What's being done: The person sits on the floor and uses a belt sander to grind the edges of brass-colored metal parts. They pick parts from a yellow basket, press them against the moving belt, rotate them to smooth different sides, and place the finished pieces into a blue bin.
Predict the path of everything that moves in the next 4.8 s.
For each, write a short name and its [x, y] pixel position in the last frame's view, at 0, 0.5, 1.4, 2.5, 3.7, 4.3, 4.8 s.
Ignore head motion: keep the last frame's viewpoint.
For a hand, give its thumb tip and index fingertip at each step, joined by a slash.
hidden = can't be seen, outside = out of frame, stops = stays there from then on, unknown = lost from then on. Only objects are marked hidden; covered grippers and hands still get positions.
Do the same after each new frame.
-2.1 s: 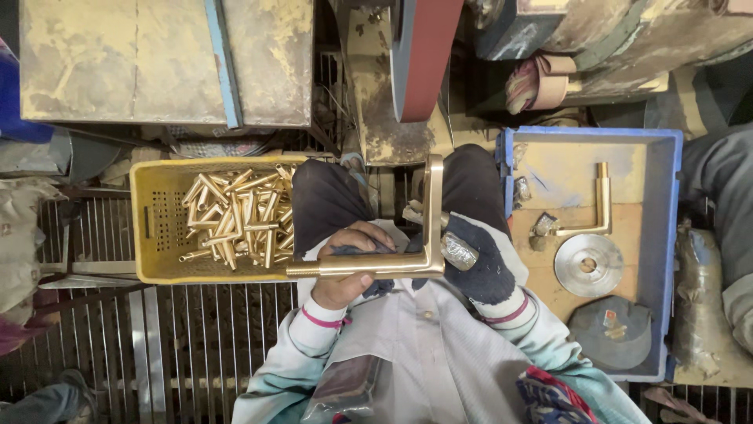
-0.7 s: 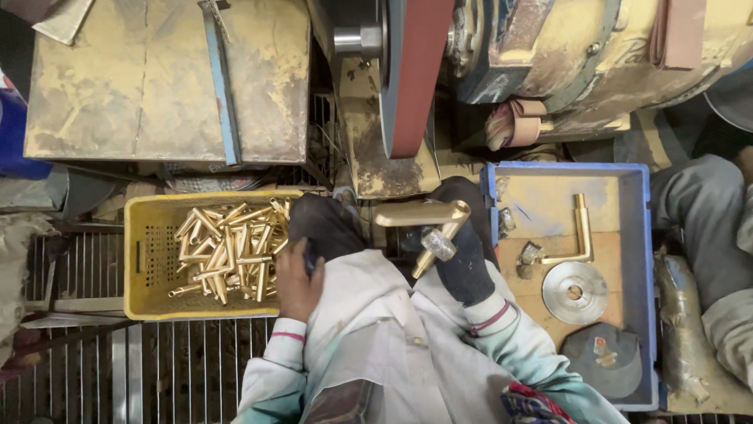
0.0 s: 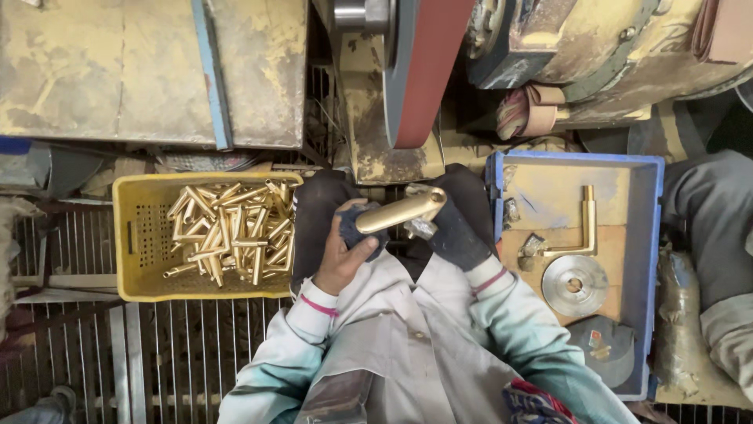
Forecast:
L-shaped brass spout: [402, 212] [407, 188] [407, 177] [415, 181] [408, 247] [413, 172] [416, 173]
dark blue rag: [360, 228] [378, 206] [367, 189] [387, 176] [331, 237] [359, 183] [362, 185]
left hand: [377, 241]/[364, 204] [401, 212]/[383, 183] [365, 176]/[359, 167] [366, 135]/[388, 144] [348, 252]/[332, 213] [367, 177]/[360, 163] [366, 168]/[366, 168]
right hand: [412, 225]/[410, 196] [411, 197]/[409, 175] [403, 190]/[406, 171] [402, 189]/[421, 181] [425, 249]/[431, 215] [414, 192]/[418, 167] [407, 181]/[407, 170]

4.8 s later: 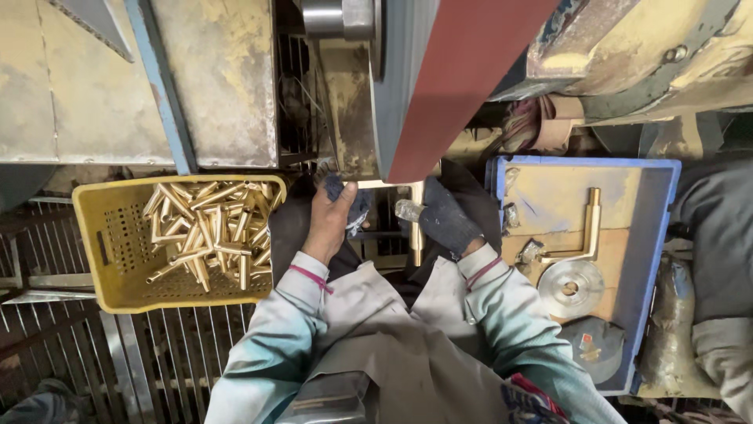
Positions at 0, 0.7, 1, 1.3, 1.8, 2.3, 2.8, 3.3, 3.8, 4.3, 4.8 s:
L-shaped brass spout: [408, 188] [410, 242] [418, 277] [431, 256] [445, 204] [428, 191] [441, 192] [417, 186] [417, 187] [427, 190] [441, 195]
dark blue rag: [348, 200] [342, 244] [356, 271] [375, 247] [397, 202] [380, 198] [389, 197] [367, 193] [365, 192] [376, 193] [391, 194]
left hand: [352, 183]/[352, 178] [361, 247]/[339, 202] [366, 289]/[363, 232] [383, 247]/[385, 218] [397, 189]/[406, 178] [379, 179]/[388, 178] [387, 177]/[392, 175] [368, 170]/[374, 171] [365, 171]/[370, 170] [375, 172]/[380, 172] [388, 171]/[392, 173]
right hand: [398, 202]/[397, 186] [428, 240]/[437, 213] [429, 281]/[449, 247] [434, 285]/[464, 244] [439, 234]/[462, 208] [421, 214]/[438, 189] [420, 204]/[435, 188] [413, 207]/[424, 195] [411, 207]/[422, 200] [413, 205]/[425, 200] [413, 197]/[424, 192]

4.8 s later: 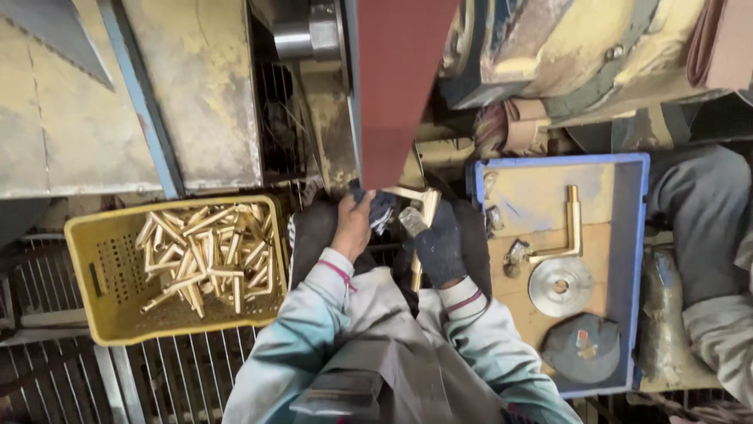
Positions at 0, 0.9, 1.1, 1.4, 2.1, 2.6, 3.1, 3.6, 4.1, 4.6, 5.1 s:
L-shaped brass spout: [422, 201] [458, 253] [452, 276] [440, 301] [439, 319] [418, 289] [421, 221] [414, 201] [414, 198] [394, 194] [395, 194]
dark blue rag: [375, 205] [394, 257] [383, 285] [364, 320] [363, 362] [352, 315] [375, 226] [366, 212] [367, 208] [348, 206] [349, 204]
left hand: [371, 183]/[375, 185] [404, 257]/[394, 222] [396, 299]/[385, 253] [378, 337]/[369, 289] [383, 376]/[364, 334] [359, 325]/[353, 275] [374, 212]/[385, 209] [364, 189]/[374, 188] [364, 188]/[369, 186] [347, 183]/[352, 182] [348, 182]/[352, 182]
right hand: [395, 205]/[405, 199] [454, 267]/[472, 230] [460, 287]/[482, 246] [448, 305]/[461, 261] [438, 293]/[440, 261] [429, 294]/[444, 253] [419, 251]/[442, 213] [404, 223]/[422, 195] [398, 212]/[413, 190] [392, 215]/[402, 209] [390, 213]/[404, 210]

